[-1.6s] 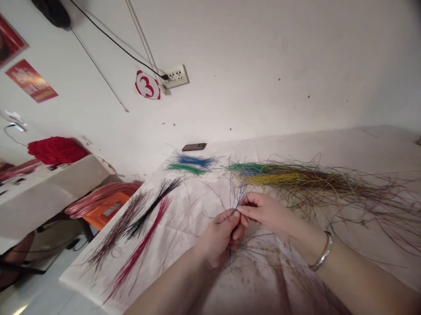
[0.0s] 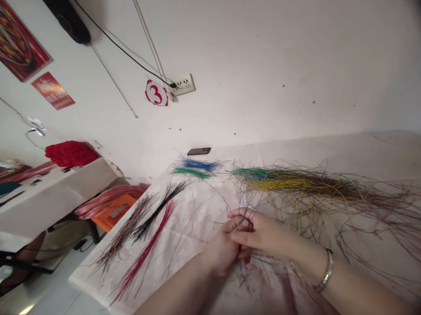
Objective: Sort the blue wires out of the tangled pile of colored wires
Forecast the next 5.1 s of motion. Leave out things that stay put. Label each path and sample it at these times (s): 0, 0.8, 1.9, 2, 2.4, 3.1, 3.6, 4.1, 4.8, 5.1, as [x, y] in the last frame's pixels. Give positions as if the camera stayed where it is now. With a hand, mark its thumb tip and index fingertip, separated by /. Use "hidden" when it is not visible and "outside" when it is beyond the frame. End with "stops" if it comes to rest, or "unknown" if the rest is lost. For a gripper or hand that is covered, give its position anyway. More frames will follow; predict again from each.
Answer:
small bunch of blue wires: [242, 219] [259, 219] [242, 205] [240, 203] [231, 203] [248, 198] [248, 198] [258, 199] [260, 199] [272, 199]
left hand: [249, 221]/[249, 233] [248, 221]/[251, 239] [240, 211]/[242, 220] [239, 210]/[241, 220] [239, 208]/[237, 212] [254, 205]/[255, 210] [255, 205]/[256, 211] [262, 206]/[264, 218] [263, 206]/[268, 215] [272, 209]/[275, 225]
right hand: [231, 236]/[229, 222] [287, 168]/[298, 192] [282, 196]/[281, 200] [282, 194]/[280, 199] [280, 189]/[277, 193] [280, 179]/[274, 185] [308, 162]/[291, 172] [274, 206]/[277, 219] [274, 201]/[277, 207] [265, 208]/[264, 217]

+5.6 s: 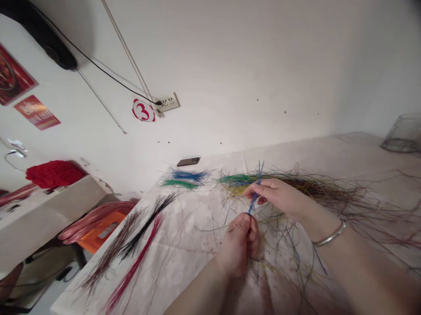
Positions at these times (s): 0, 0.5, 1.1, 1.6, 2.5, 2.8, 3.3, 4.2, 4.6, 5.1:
small bunch of blue wires: [251, 207] [238, 202] [218, 203] [223, 204] [225, 205] [228, 204] [236, 204] [235, 209] stops
left hand: [249, 215]/[252, 233] [240, 211]/[242, 226] [225, 208]/[225, 215] [231, 211]/[230, 216] [234, 214]/[232, 219] [236, 214]/[234, 219] [239, 212]/[244, 218] [245, 215]/[242, 225] [239, 213]/[240, 220] [240, 215]/[242, 221]
right hand: [251, 185]/[244, 195] [284, 158]/[277, 159] [257, 204]/[259, 208] [260, 202]/[259, 199] [259, 183]/[257, 186] [253, 185]/[254, 193] [246, 194]/[250, 201] [264, 181]/[273, 189] unknown

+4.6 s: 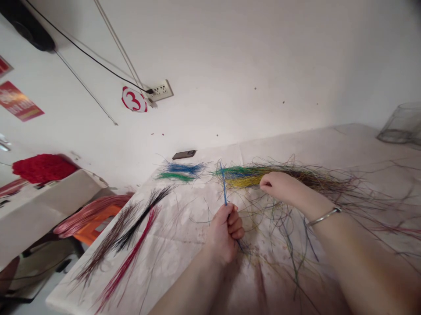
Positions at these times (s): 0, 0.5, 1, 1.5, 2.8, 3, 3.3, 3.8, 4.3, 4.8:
left hand: [233, 204]/[234, 212] [235, 207]/[237, 213] [235, 208]/[237, 213] [236, 209]/[237, 213] [229, 203]/[228, 206] [231, 206]/[229, 204] [232, 205]/[230, 207] [232, 201]/[230, 207] [235, 204]/[235, 210] [235, 204]/[234, 208]

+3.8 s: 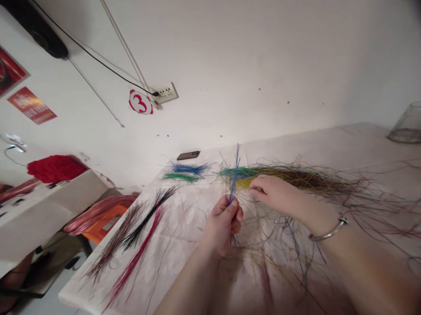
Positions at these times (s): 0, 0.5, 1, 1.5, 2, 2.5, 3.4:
small bunch of blue wires: [232, 194] [236, 199] [234, 199] [228, 197] [236, 200] [257, 209] [268, 203]
left hand: [238, 201]/[236, 207] [241, 204]/[241, 211] [240, 204]/[240, 208] [233, 201]/[233, 206] [249, 210]/[250, 225] [249, 210]/[259, 226] [259, 220]/[264, 234]
right hand: [252, 190]/[255, 197] [245, 208]/[250, 211] [243, 227]/[252, 227] [251, 201]/[255, 206] [228, 213]/[222, 211] [265, 161]/[271, 180] [277, 150]/[282, 174]

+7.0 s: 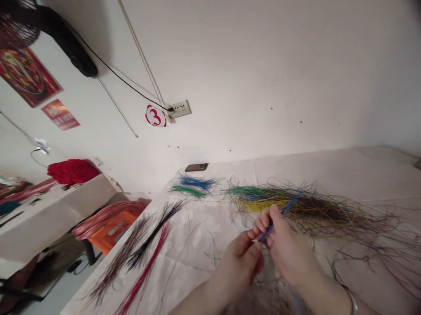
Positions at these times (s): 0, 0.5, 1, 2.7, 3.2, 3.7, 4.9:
small bunch of blue wires: [270, 227] [191, 167] [195, 183] stops
tangled pile of multicolored wires: [299, 204] [299, 204] [299, 204] [297, 211] [291, 226] [285, 228] [291, 239]
left hand: [262, 241]/[265, 246] [187, 172]/[190, 173] [186, 182]/[191, 179] [267, 218]/[269, 207] [266, 245]/[266, 250] [257, 247]/[259, 239] [248, 242]/[246, 225]
right hand: [271, 205]/[265, 228] [243, 253]/[236, 247] [243, 246]/[239, 250] unknown

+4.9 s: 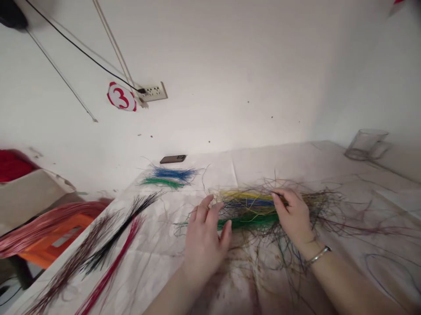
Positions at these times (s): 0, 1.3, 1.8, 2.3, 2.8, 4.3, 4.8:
left hand: [226, 222]/[224, 207] [226, 225]/[233, 214] [204, 218]/[221, 196] [227, 234]/[221, 203] [212, 211]/[200, 194] [200, 204]/[204, 209] [214, 211]/[220, 218]
right hand: [275, 195]/[272, 193] [246, 223]/[240, 226] [238, 247]/[237, 243] [244, 226]/[245, 236] [259, 207]/[264, 220] [265, 203]/[259, 202] [266, 205]/[266, 208]

